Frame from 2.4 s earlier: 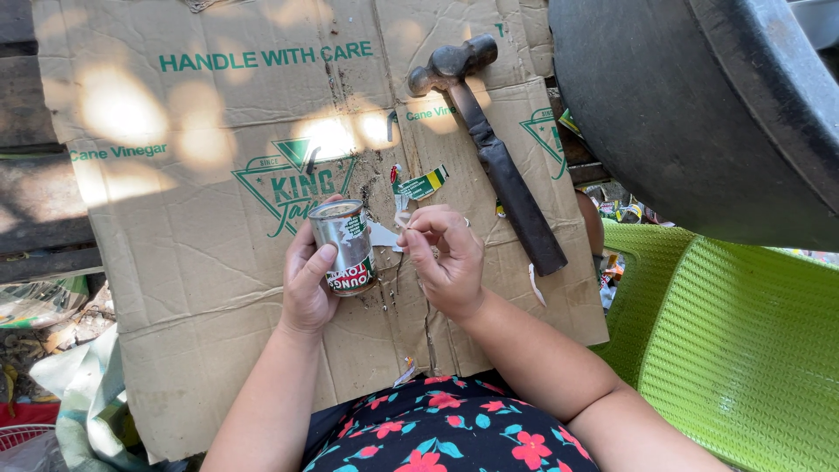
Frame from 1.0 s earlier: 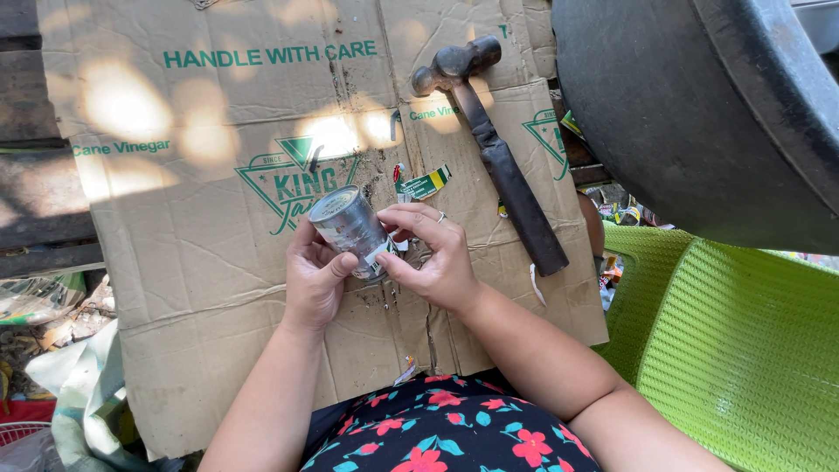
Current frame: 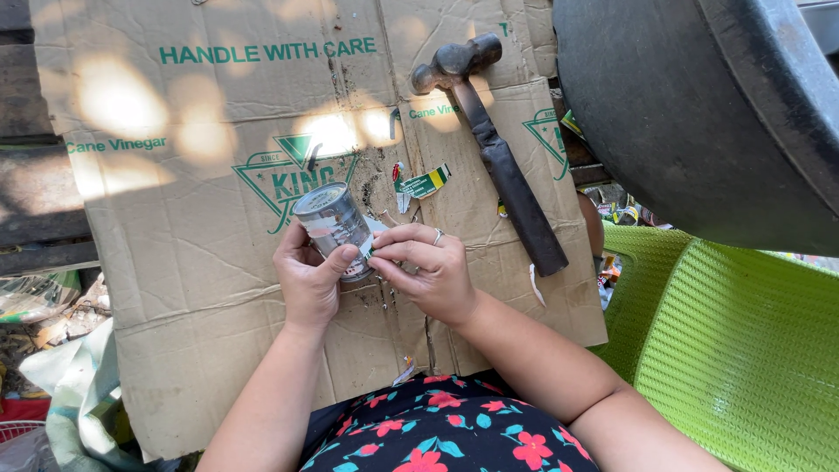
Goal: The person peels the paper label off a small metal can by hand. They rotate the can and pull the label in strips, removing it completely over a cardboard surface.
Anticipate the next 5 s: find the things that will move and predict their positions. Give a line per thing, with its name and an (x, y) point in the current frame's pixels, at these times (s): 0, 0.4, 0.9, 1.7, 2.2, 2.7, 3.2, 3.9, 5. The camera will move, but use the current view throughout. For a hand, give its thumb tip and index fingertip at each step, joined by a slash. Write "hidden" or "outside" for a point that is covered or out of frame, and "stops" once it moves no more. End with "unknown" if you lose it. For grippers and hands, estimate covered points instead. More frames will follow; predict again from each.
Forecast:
small metal can: (336, 231) (337, 231) (340, 230) (339, 228) (339, 229) (339, 228) (336, 228) (334, 225) (375, 248)
left hand: (361, 244)/(329, 221) (364, 243)/(329, 221) (372, 247)/(330, 219) (375, 243)/(332, 220) (369, 244)/(330, 221) (369, 243)/(328, 219) (366, 242)/(329, 217) (340, 247)/(324, 210) (370, 259)/(345, 201)
right hand: (374, 255)/(374, 259) (374, 255)/(374, 257) (373, 252)/(374, 246) (375, 252)/(374, 247) (374, 250)/(374, 245) (375, 248)/(374, 245) (373, 251)/(371, 247) (397, 230)/(390, 229) (396, 238)/(389, 231)

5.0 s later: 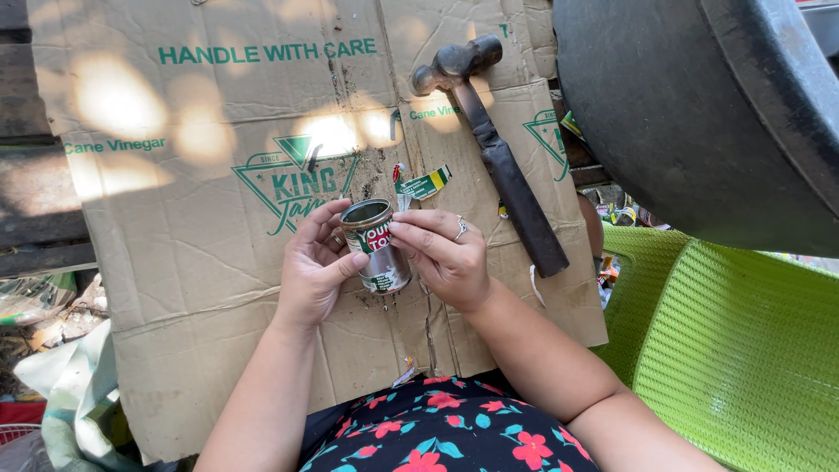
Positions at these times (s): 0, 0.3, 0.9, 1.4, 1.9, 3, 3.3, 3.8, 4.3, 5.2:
left hand: (370, 258)/(345, 200) (371, 258)/(347, 199) (370, 254)/(346, 199) (367, 254)/(339, 193) (385, 266)/(349, 199) (368, 267)/(355, 203) (376, 274)/(352, 203) (376, 270)/(352, 206) (372, 266)/(354, 208) (371, 265)/(346, 198)
right hand: (396, 237)/(389, 229) (391, 239)/(384, 234) (388, 238)/(383, 234) (397, 225)/(388, 222) (388, 240)/(386, 238) (410, 224)/(404, 232) (378, 251)/(388, 237) (396, 239)/(402, 243) (380, 248)/(391, 245) (404, 224)/(414, 220)

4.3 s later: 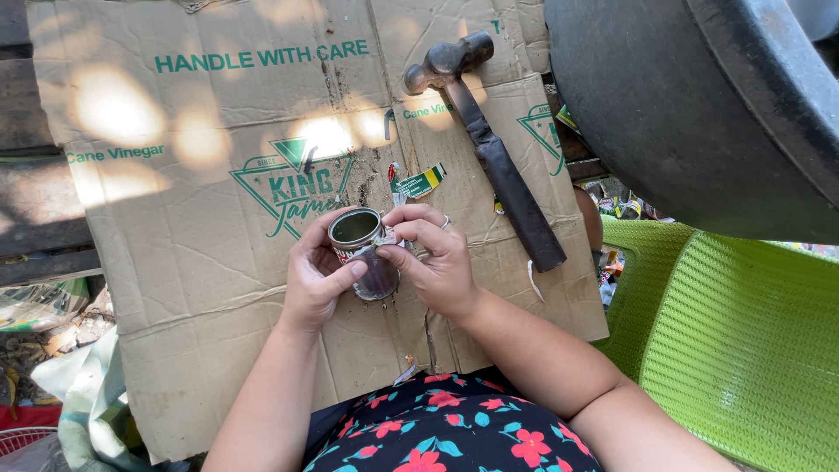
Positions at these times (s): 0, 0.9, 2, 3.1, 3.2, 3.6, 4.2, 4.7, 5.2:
small metal can: (363, 253) (357, 249) (371, 240) (333, 224) (334, 224) (335, 218) (346, 232) (349, 215) (353, 219)
left hand: (368, 265)/(349, 209) (366, 265)/(341, 198) (387, 278)/(346, 205) (354, 246)/(323, 221) (355, 241)/(323, 219) (349, 229)/(327, 213) (387, 254)/(338, 208) (384, 239)/(336, 190) (390, 242)/(345, 195)
right hand: (374, 248)/(385, 244) (398, 223)/(408, 218) (389, 252)/(411, 172) (376, 242)/(369, 226) (372, 246)/(370, 226) (373, 243)/(369, 222) (381, 225)/(372, 220) (386, 216)/(380, 206) (394, 220)/(382, 211)

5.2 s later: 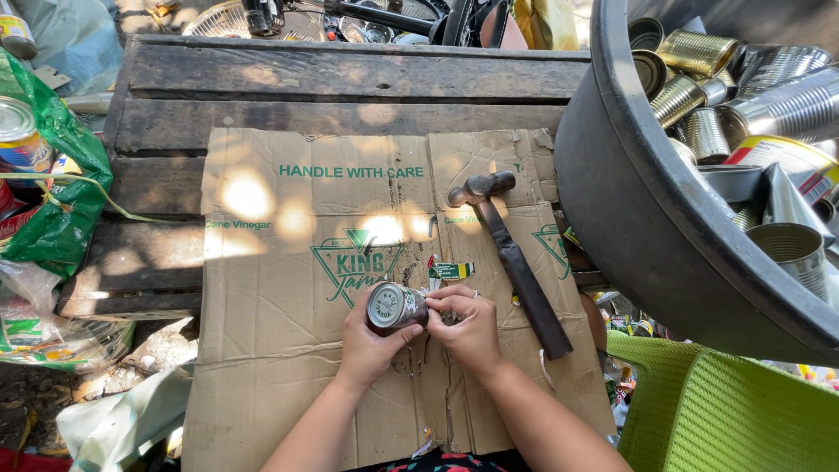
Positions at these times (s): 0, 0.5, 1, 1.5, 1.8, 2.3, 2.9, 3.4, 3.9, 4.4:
left hand: (425, 331)/(393, 288) (427, 328)/(389, 284) (424, 334)/(389, 287) (421, 340)/(389, 292) (421, 339)/(388, 292) (423, 338)/(390, 292) (417, 335)/(386, 291) (408, 326)/(375, 286) (403, 325)/(366, 283) (409, 328)/(377, 286)
right hand: (431, 313)/(423, 304) (432, 308)/(428, 301) (436, 313)/(434, 312) (430, 315)/(429, 317) (430, 315)/(429, 317) (427, 316)/(428, 315) (436, 311)/(438, 312) (439, 310)/(441, 311) (443, 306)/(442, 300) (420, 319)/(419, 314)

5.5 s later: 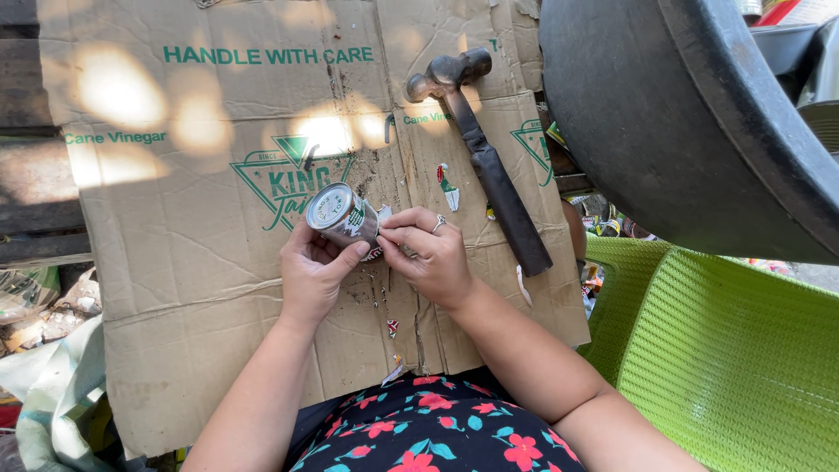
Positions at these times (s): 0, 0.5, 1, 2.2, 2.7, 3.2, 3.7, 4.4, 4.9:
large torn strip of paper label: hidden hidden hidden (379, 227) (384, 238) (387, 243) (393, 244) (398, 223) (421, 207)
left hand: (371, 247)/(335, 209) (377, 244)/(341, 207) (376, 249)/(340, 209) (366, 247)/(327, 209) (362, 252)/(327, 209) (362, 257)/(320, 212) (364, 256)/(322, 205) (353, 251)/(314, 209) (345, 256)/(320, 213)
right hand: (381, 234)/(379, 236) (389, 226)/(386, 229) (383, 235)/(381, 237) (390, 228)/(390, 228) (390, 235)/(378, 235) (371, 251)/(382, 248) (381, 243)/(396, 252) (403, 219)/(413, 224) (421, 204)/(426, 199)

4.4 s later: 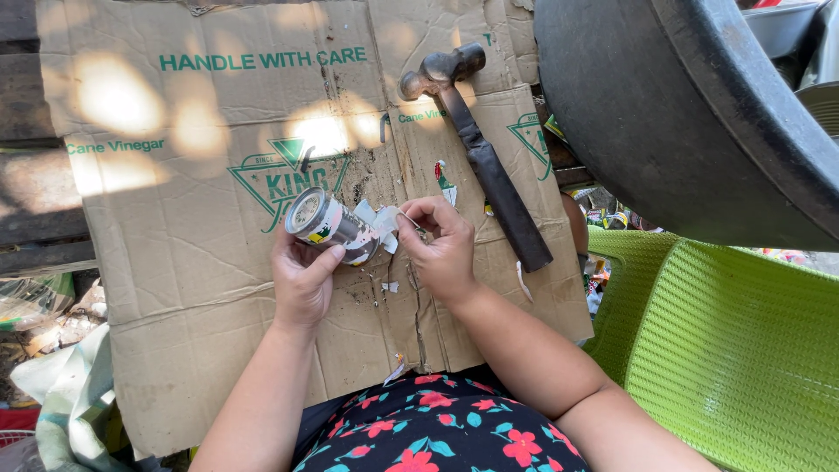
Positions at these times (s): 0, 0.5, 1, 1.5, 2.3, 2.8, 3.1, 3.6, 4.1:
large torn strip of paper label: (391, 220) (414, 204) (422, 206) (430, 209) stops
left hand: (349, 250)/(309, 209) (341, 255)/(314, 213) (355, 250)/(317, 207) (365, 249)/(324, 204) (368, 253)/(326, 205) (364, 248)/(324, 203) stops
right hand: (398, 216)/(408, 221) (417, 201)/(422, 196) (376, 233)/(371, 227) (372, 238)/(370, 238) (374, 233)/(375, 237) (379, 228)/(377, 230) (376, 237)/(375, 231) (373, 230)/(372, 234) (393, 234)/(382, 239)

